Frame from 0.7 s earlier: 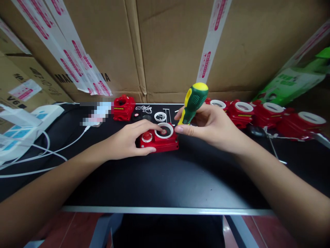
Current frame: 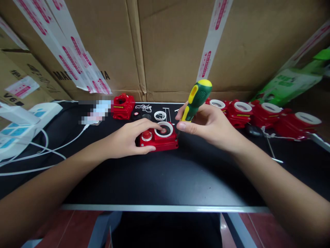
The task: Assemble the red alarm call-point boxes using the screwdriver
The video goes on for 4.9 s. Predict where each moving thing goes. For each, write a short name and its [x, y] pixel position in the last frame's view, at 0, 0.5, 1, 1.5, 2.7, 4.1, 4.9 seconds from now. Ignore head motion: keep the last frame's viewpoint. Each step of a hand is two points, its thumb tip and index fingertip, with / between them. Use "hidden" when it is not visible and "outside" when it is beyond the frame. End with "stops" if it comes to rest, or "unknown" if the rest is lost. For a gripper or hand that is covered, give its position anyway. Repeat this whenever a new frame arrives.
green and yellow screwdriver: [192, 107] [193, 108] [183, 108] [189, 107] [196, 107] [199, 102] [193, 103]
right hand: [175, 131]/[178, 121] [177, 129]/[175, 119] [172, 133]/[178, 123] [177, 129]/[173, 120] [177, 125]/[177, 115] [183, 117]/[181, 108] [179, 121]/[177, 110]

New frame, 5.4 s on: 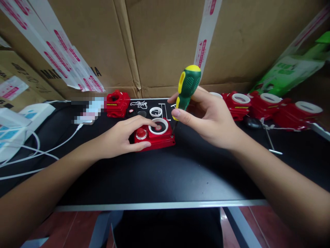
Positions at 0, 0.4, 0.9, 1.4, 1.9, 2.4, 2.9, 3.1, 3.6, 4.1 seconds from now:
green and yellow screwdriver: [185, 96] [176, 101] [195, 77] [191, 83] [208, 72] [230, 63] [194, 122] [190, 129] [179, 134] [194, 99]
red alarm call-point box: [155, 136] [155, 136] [155, 136] [155, 136] [155, 136] [155, 136] [155, 136] [154, 144] [146, 153] [149, 146]
small silver screw: [172, 136] [171, 133] [169, 128] [145, 118] [142, 113] hidden hidden hidden hidden hidden
left hand: [149, 144]/[155, 126] [149, 144]/[155, 127] [149, 144]/[156, 128] [145, 130]/[145, 123] [140, 119]/[138, 120] [149, 102]/[148, 104] [136, 126]/[137, 127] [138, 134]/[140, 129] [135, 157]/[147, 113] [142, 160]/[151, 124]
right hand: [169, 118]/[168, 104] [172, 124]/[167, 105] [184, 96]/[185, 77] [178, 90]/[188, 79] [192, 77]/[202, 70] [216, 61]/[223, 59] [176, 120]/[190, 130] [174, 130]/[183, 147] [162, 135]/[159, 138] [175, 99]/[180, 105]

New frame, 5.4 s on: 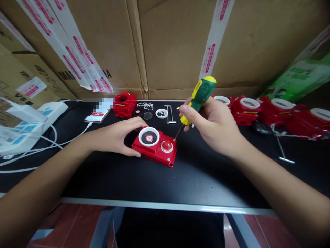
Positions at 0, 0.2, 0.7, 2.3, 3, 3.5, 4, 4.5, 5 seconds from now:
green and yellow screwdriver: [195, 105] [192, 107] [193, 108] hidden [192, 106] [191, 104] [192, 102] [190, 105] [188, 101]
red alarm call-point box: [155, 146] [155, 146] [155, 146] [163, 144] [161, 146] [164, 146] [165, 146] [162, 147] [164, 143]
left hand: [141, 156]/[149, 134] [142, 156]/[149, 134] [142, 156]/[149, 133] [148, 160]/[153, 133] [144, 155]/[157, 128] [148, 162]/[157, 132] [151, 161]/[158, 134] [147, 158]/[157, 131] [151, 155]/[156, 129]
right hand: [178, 110]/[184, 111] [173, 119]/[180, 116] [172, 128]/[178, 121] unknown

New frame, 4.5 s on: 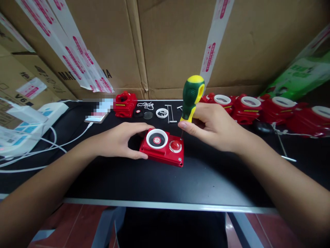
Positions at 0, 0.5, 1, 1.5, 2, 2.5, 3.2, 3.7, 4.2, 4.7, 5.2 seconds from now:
green and yellow screwdriver: [190, 104] [188, 100] [181, 98] [188, 97] [189, 99] [186, 101] [192, 99] [193, 100] [195, 99] [197, 99] [193, 97]
red alarm call-point box: [163, 147] [164, 142] [164, 140] [168, 142] [163, 143] [167, 143] [168, 143] [163, 141] stops
left hand: [147, 158]/[157, 131] [152, 155]/[157, 129] [151, 153]/[155, 126] [156, 156]/[158, 129] [150, 153]/[158, 129] [156, 158]/[156, 134] [155, 157]/[157, 132] [151, 150]/[158, 127] [152, 153]/[157, 128] stops
right hand: [177, 126]/[190, 128] [175, 120]/[192, 120] [178, 118]/[188, 116] [178, 116]/[194, 117] [176, 123]/[198, 119] [174, 121]/[191, 116] [178, 120]/[195, 121] [174, 120]/[191, 118] unknown

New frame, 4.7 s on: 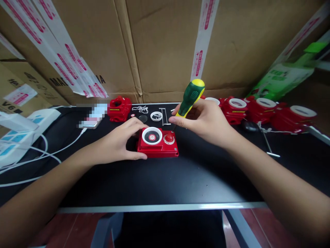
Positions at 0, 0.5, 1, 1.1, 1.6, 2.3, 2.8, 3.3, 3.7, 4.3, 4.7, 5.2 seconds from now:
green and yellow screwdriver: [187, 104] [182, 102] [185, 102] [183, 103] [178, 108] [181, 107] [182, 107] [187, 104] [185, 106] [186, 105] [182, 102] [187, 104]
right hand: [167, 124]/[174, 116] [172, 118]/[168, 110] [172, 122]/[172, 110] [172, 122]/[170, 108] [177, 126]/[167, 116] [172, 130]/[172, 115] [174, 125]/[166, 111] [170, 126]/[171, 108] [176, 123]/[168, 107] [172, 126]/[178, 114] [172, 125]/[172, 112] [173, 124]/[172, 109]

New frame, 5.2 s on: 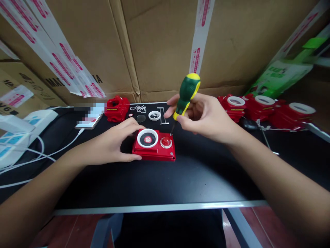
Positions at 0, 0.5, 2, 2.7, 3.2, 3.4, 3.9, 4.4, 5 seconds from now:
green and yellow screwdriver: [184, 101] [187, 101] [185, 101] [177, 98] [183, 99] [182, 99] [185, 100] [190, 102] [186, 111]
right hand: [170, 122]/[169, 106] [166, 124]/[171, 108] [164, 122]/[171, 112] [174, 123]/[171, 108] [167, 119]/[171, 109] [168, 118]/[171, 108] [167, 123]/[171, 106] [169, 122]/[169, 111] [170, 118]/[176, 117]

